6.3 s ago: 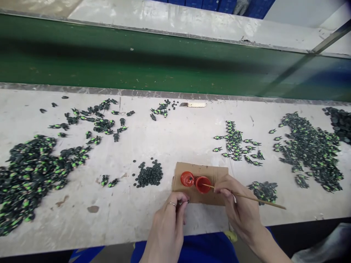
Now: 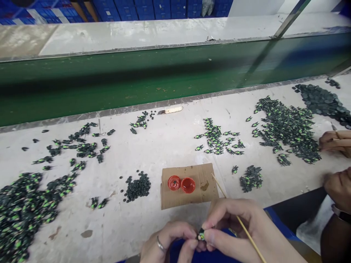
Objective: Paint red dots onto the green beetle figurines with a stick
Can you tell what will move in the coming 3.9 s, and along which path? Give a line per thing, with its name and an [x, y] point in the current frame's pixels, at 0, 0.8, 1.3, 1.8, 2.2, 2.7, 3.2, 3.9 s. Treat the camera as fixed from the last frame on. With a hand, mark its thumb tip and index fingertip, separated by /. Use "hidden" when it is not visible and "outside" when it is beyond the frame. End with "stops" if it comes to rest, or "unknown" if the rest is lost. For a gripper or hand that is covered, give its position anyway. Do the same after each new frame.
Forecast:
thin wooden stick: [239, 218] [263, 152] [254, 178] [255, 181] [265, 188] [259, 193] [239, 192] [217, 189]
green and black beetle figurine: [201, 236] [241, 144] stops
small dark plastic piece: hidden hidden hidden hidden [151, 208] [152, 209] [157, 209] [179, 211]
right hand: [199, 258]/[207, 239] [244, 145]/[244, 146] [239, 175]/[233, 174] [236, 175]/[231, 173] [251, 171]/[234, 165] [234, 173]/[233, 179] [213, 186]/[205, 189] [198, 184]/[200, 197]

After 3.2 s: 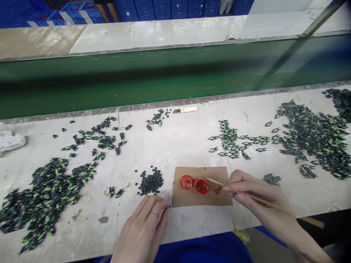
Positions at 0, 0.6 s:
thin wooden stick: [263, 201] [235, 195]
small dark plastic piece: [169, 206] [191, 212]
left hand: [165, 209]/[169, 209] [184, 213]/[190, 215]
right hand: [232, 191]/[224, 193] [214, 187]/[215, 200]

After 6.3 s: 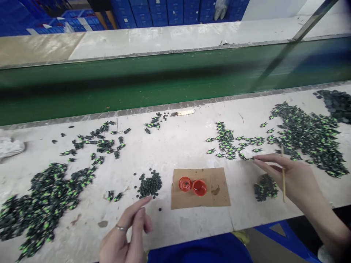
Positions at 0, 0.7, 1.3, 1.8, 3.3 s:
thin wooden stick: [283, 174] [281, 176] [279, 179] [278, 183] [230, 193]
right hand: [251, 163]/[251, 164] [257, 167]/[255, 165] [259, 163]/[256, 166] [256, 169]/[252, 169] [211, 186]/[211, 199]

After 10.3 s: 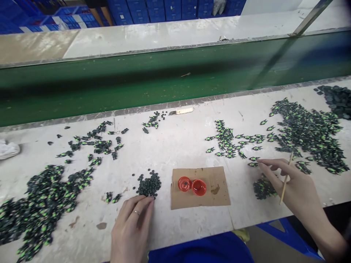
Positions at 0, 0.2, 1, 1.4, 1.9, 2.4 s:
thin wooden stick: [286, 178] [285, 180] [279, 184] [271, 202] [232, 194] [231, 192]
left hand: [149, 205]/[151, 201] [152, 207]/[152, 202] [153, 206]/[153, 205] [140, 206]/[153, 208] [142, 203]/[150, 212] [165, 209]/[171, 216]
right hand: [261, 166]/[260, 168] [261, 167]/[259, 169] [252, 171]/[250, 171] [233, 181]/[233, 186] [214, 187]/[212, 200] [213, 185]/[209, 198]

